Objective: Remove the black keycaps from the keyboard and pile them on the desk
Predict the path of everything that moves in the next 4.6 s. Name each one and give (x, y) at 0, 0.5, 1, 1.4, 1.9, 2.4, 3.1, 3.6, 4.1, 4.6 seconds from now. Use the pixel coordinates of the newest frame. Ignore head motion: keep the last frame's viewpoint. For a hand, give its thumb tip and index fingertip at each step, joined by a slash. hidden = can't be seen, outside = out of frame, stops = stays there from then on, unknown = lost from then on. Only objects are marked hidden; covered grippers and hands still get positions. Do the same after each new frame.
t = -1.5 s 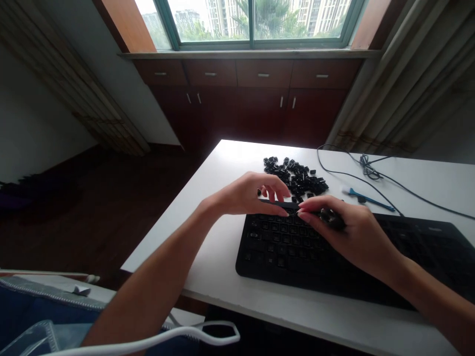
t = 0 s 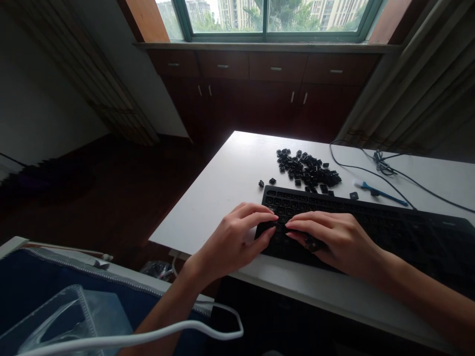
handful of black keycaps: (315, 243) (313, 245) (339, 211) (336, 191) (329, 210) (322, 260) (346, 230) (351, 209) (358, 217) (359, 219)
black keycap: (261, 184) (261, 184) (261, 184) (261, 184) (261, 184) (261, 184) (285, 165) (319, 194) (325, 202) (326, 198)
left hand: (271, 231)/(282, 219) (266, 233)/(274, 227) (259, 218)/(265, 212) (258, 218)/(263, 215) (258, 218)/(263, 214) (263, 187)/(270, 177) (285, 170)/(291, 165) (317, 200)/(322, 188) (325, 209)/(329, 195) (325, 197)/(336, 189)
right hand: (300, 238)/(286, 227) (300, 240)/(287, 232) (303, 190)/(334, 235) (285, 188)/(311, 225) (286, 205)/(309, 232) (306, 249)/(289, 237) (330, 221)/(318, 203) (335, 206)/(329, 187) (335, 211)/(333, 200) (335, 210)/(333, 189)

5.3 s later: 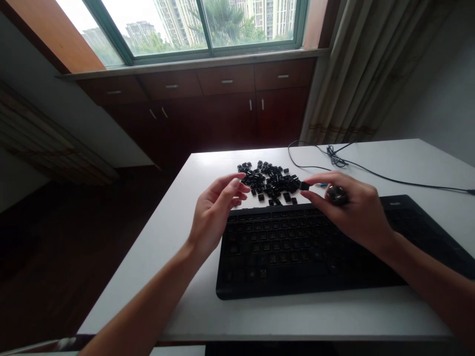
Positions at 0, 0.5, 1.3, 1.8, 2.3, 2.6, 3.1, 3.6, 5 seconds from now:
handful of black keycaps: (336, 195) (326, 204) (323, 207) (321, 209) (321, 210) (321, 211) (318, 208) (322, 209) (322, 227)
black keycap: (304, 186) (298, 195) (295, 198) (294, 199) (294, 201) (294, 202) (294, 200) (296, 207) (292, 221)
left hand: (238, 183)/(246, 175) (234, 182)/(248, 178) (240, 211)/(260, 198) (245, 218)/(266, 200) (260, 222)/(279, 204) (267, 229)/(286, 209) (282, 238)/(300, 213) (285, 248)/(300, 224) (285, 224)/(294, 219)
right hand: (308, 194)/(307, 183) (303, 203)/(299, 192) (301, 206)/(296, 196) (300, 207)/(296, 196) (300, 209)/(295, 198) (299, 209)/(293, 198) (299, 207)/(294, 198) (301, 213)/(295, 205) (306, 228)/(305, 229)

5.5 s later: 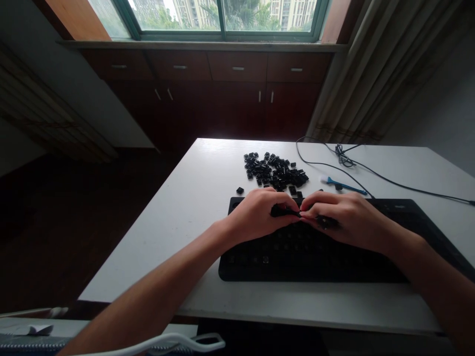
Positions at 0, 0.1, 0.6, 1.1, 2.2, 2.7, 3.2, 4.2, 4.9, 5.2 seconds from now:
handful of black keycaps: (327, 222) (328, 222) (371, 171) (348, 173) (334, 237) (333, 237) (336, 238) (333, 229) (332, 244) (331, 245)
black keycap: (240, 190) (240, 190) (240, 190) hidden (240, 189) (252, 173) (254, 171) (282, 210) (294, 223) (298, 224)
left hand: (298, 219)/(301, 212) (299, 219)/(301, 212) (295, 217)/(299, 208) (279, 189)/(282, 184) (244, 193)/(243, 186) (251, 173)/(254, 170) (253, 175)/(256, 166) (282, 217)/(286, 206) (294, 232)/(296, 220) (295, 228)/(300, 219)
right hand: (310, 222)/(310, 223) (310, 222)/(307, 222) (331, 159)/(358, 198) (300, 169)/(323, 203) (315, 230)/(303, 224) (317, 231)/(304, 224) (317, 230)/(305, 223) (314, 225)/(304, 212) (309, 237)/(299, 223) (311, 235)/(299, 224)

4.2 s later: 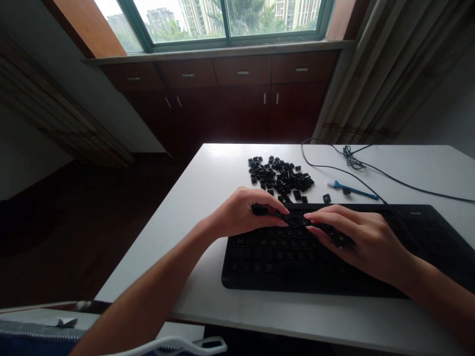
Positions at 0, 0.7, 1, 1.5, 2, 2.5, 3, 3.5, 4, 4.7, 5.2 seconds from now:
handful of black keycaps: (341, 239) (339, 256) (338, 257) (335, 250) (310, 260) (302, 259) (304, 253) (322, 240) (271, 232) (304, 263) (319, 272)
black keycap: (286, 218) (300, 232) (303, 232) (300, 235) (277, 245) (265, 247) hidden hidden hidden hidden hidden
left hand: (285, 225)/(290, 214) (298, 241)/(301, 228) (299, 238)/(305, 227) (259, 171)/(263, 167) (272, 181)/(274, 179) (274, 184)/(277, 181) (275, 186)/(278, 184) (265, 198)/(268, 195) (237, 161)/(242, 163) (251, 179)/(252, 180) (260, 184)/(256, 176)
right hand: (320, 234)/(309, 220) (315, 246)/(303, 232) (316, 245)/(303, 234) (315, 244)/(301, 233) (299, 252)/(286, 250) (287, 254)/(275, 252) (289, 250)/(272, 241) (291, 240)/(299, 246) (250, 216)/(284, 253) (288, 253)/(273, 247) (295, 256)/(287, 256)

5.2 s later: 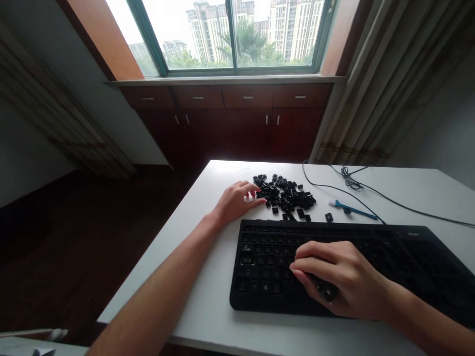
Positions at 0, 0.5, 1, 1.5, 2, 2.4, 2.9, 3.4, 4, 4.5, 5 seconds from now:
handful of black keycaps: (327, 290) (326, 284) (322, 280) (322, 281) (323, 280) (322, 278) (280, 239) (262, 238) (271, 211) (288, 205) (269, 202)
black keycap: (259, 196) (259, 197) (255, 198) (254, 196) (258, 182) (255, 184) (261, 188) (263, 190) (262, 186) (256, 196) (254, 203)
black keycap: (275, 210) (275, 210) (275, 210) (275, 210) (275, 210) (275, 210) hidden hidden (265, 213) stops
left hand: (265, 200)/(261, 192) (262, 201)/(265, 194) (259, 202)/(264, 196) (260, 198)/(260, 193) (254, 185)/(257, 185) (252, 185)/(256, 181) (259, 188)/(261, 184) (265, 195)/(264, 186) (265, 191)/(263, 184) (261, 202)/(260, 194) (256, 209)/(257, 203)
right hand: (302, 274)/(295, 274) (305, 270)/(300, 271) (304, 268)/(299, 269) (303, 268)/(300, 269) (302, 267)/(299, 268) (303, 267)/(299, 268) (269, 242)/(258, 228) (252, 241)/(252, 235) (264, 213)/(262, 211) (277, 209)/(274, 207) (258, 214)/(270, 212)

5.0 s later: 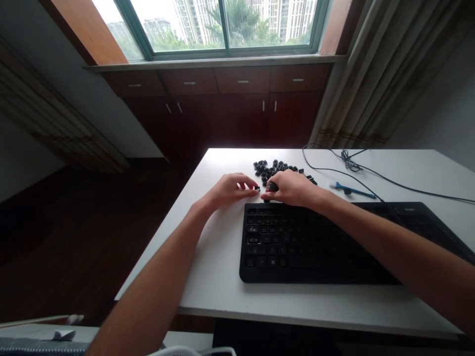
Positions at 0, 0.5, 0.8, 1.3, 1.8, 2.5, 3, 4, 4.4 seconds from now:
handful of black keycaps: (272, 187) (272, 187) (285, 187) (284, 187) (285, 188) (282, 190) (301, 189) (324, 239) (334, 243)
black keycap: (257, 188) (258, 189) (258, 188) (257, 189) (258, 190) (261, 191) (278, 185) hidden hidden
black keycap: (266, 200) (267, 192) (271, 191) (271, 191) (269, 192) stops
left hand: (258, 194)/(259, 188) (260, 194)/(260, 188) (261, 194)/(261, 189) (261, 194)/(260, 189) (260, 195)/(261, 189) (263, 197)/(263, 191) (279, 193)/(281, 182) (302, 282)/(309, 251) (295, 272)/(305, 254)
right hand: (261, 198)/(272, 197) (264, 196)/(270, 196) (273, 193)/(269, 190) (274, 194)/(271, 189) (274, 195)/(266, 189) (272, 198)/(271, 197) (280, 194)/(279, 183) (312, 241)/(305, 236) (322, 244)/(305, 235)

